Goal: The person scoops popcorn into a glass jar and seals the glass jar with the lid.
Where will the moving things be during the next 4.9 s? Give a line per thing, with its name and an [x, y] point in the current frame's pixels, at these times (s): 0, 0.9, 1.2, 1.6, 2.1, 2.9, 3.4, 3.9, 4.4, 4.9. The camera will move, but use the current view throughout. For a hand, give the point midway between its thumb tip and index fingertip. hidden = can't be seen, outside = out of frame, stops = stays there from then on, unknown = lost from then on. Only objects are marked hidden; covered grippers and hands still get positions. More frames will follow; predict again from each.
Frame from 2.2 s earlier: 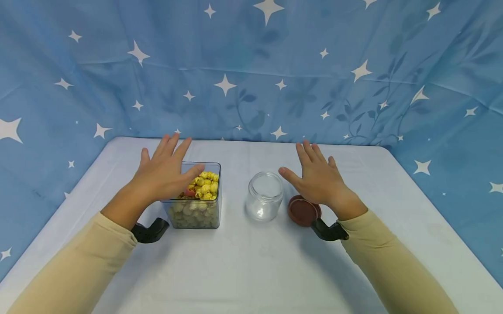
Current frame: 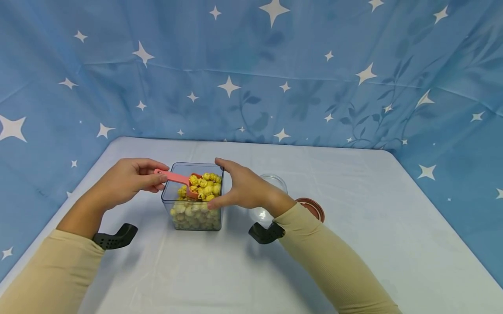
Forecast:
pink plastic scoop: [186, 182] [183, 181] [181, 180] [182, 180] [182, 179] [178, 173] [193, 170] [214, 168] [232, 169] [239, 171]
left hand: [170, 174] [160, 171] [157, 172] [161, 172] [158, 171] [149, 165] [166, 160] [185, 156] [202, 156] [214, 157]

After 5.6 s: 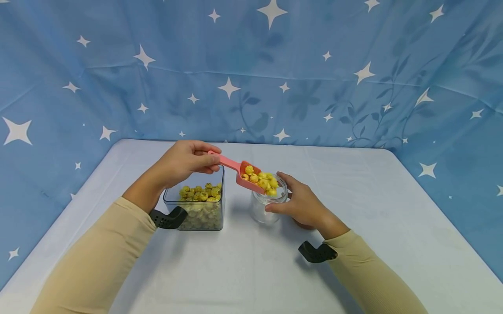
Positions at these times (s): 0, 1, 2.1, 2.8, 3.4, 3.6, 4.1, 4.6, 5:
pink plastic scoop: [244, 172] [232, 167] [169, 172] [168, 175] [181, 184] [179, 184] [181, 187] [191, 189] [191, 186]
left hand: [223, 156] [205, 152] [140, 152] [158, 151] [175, 165] [168, 165] [163, 171] [179, 177] [180, 174]
right hand: [274, 189] [275, 187] [218, 180] unknown

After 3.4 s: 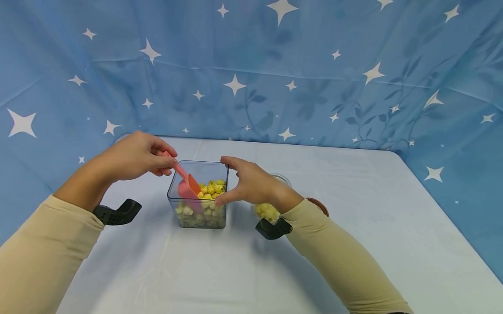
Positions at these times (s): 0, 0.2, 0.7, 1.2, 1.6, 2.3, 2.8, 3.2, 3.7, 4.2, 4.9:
pink plastic scoop: [186, 181] [184, 182] [186, 184] [196, 187] [196, 184] [197, 183] [197, 183] [195, 183] [193, 179] [192, 174] [195, 174]
left hand: [181, 162] [173, 162] [168, 169] [184, 175] [185, 172] [186, 169] [184, 167] [180, 167] [174, 164] stops

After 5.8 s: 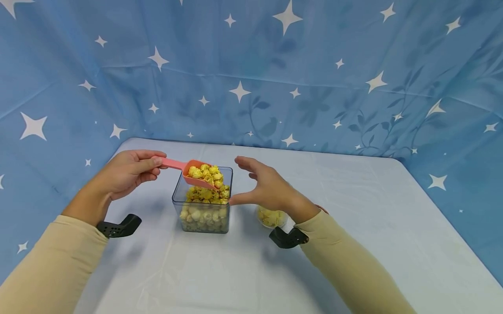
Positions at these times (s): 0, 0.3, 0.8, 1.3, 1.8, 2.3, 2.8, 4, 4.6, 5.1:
pink plastic scoop: [193, 171] [195, 166] [216, 160] [233, 161] [247, 168] [253, 173] [255, 174] [235, 168] [201, 165] [187, 166]
left hand: [166, 158] [169, 154] [188, 146] [206, 146] [222, 152] [232, 157] [237, 157] [212, 150] [173, 148] [160, 146]
right hand: [236, 179] [259, 180] [284, 191] [284, 194] [283, 194] [284, 194] [284, 194] [284, 188] [259, 177] [229, 181]

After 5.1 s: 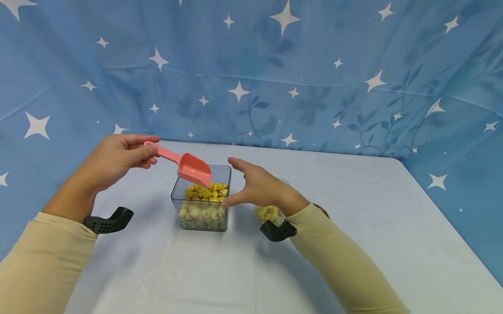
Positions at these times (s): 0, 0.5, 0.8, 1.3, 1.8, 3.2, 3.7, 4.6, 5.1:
pink plastic scoop: [186, 165] [185, 167] [189, 170] [189, 172] [191, 174] [195, 182] [199, 182] [205, 185] [205, 182]
left hand: [159, 144] [170, 146] [183, 148] [189, 149] [187, 151] [186, 166] [190, 166] [195, 169] [190, 165]

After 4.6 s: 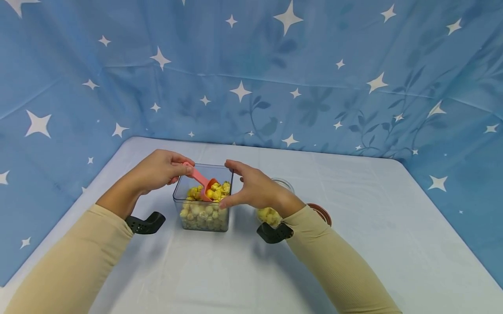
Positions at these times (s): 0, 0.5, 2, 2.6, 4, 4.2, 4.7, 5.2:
pink plastic scoop: [207, 185] [207, 182] [203, 178] [198, 175] [200, 165] [207, 163] [231, 166] [247, 169]
left hand: [197, 169] [192, 165] [181, 161] [173, 159] [173, 148] [179, 147] [206, 149] [224, 152]
right hand: [224, 182] [225, 182] [224, 181] [225, 182] [246, 176] [260, 175] [281, 190] [280, 190]

